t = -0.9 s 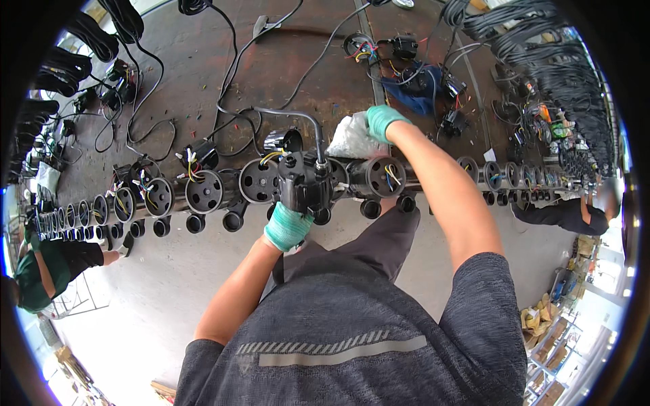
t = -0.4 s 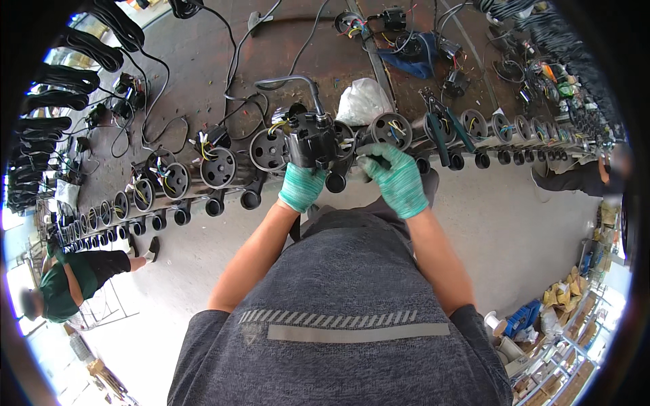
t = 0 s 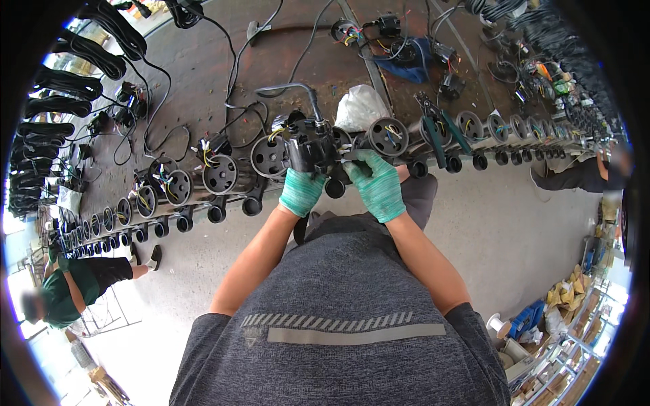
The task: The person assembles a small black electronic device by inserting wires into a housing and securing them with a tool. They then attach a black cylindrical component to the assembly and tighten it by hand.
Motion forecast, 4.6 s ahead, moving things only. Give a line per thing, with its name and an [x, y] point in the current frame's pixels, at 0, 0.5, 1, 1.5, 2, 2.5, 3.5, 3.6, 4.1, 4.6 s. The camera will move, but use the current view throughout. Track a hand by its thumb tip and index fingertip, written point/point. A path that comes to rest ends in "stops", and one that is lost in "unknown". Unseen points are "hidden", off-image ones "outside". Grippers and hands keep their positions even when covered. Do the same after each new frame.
black plastic housing with power cord: [310, 146] [310, 147] [307, 144] [307, 145] [307, 145] [309, 146] [310, 143] [310, 143] [318, 124] [308, 115]
green-handled crimping pliers: [436, 124] [436, 124] [433, 123] [377, 181] [343, 179] [345, 179] [348, 171] [351, 171] [399, 200] [490, 135]
left hand: [328, 167]/[329, 148] [327, 169]/[326, 147] [330, 171]/[326, 148] [328, 169]/[325, 149] [327, 170]/[324, 150] [329, 170]/[325, 149] [330, 165]/[327, 145] [330, 165]/[328, 146] [330, 157]/[337, 148] [320, 154]/[320, 143]
right hand: [346, 167]/[346, 158] [338, 160]/[339, 156] [421, 140]/[441, 112] [381, 199]/[388, 167] [344, 203]/[356, 165] [347, 204]/[358, 166] [355, 197]/[361, 168] [355, 201]/[359, 166] [386, 222]/[400, 183] [480, 143]/[494, 118]

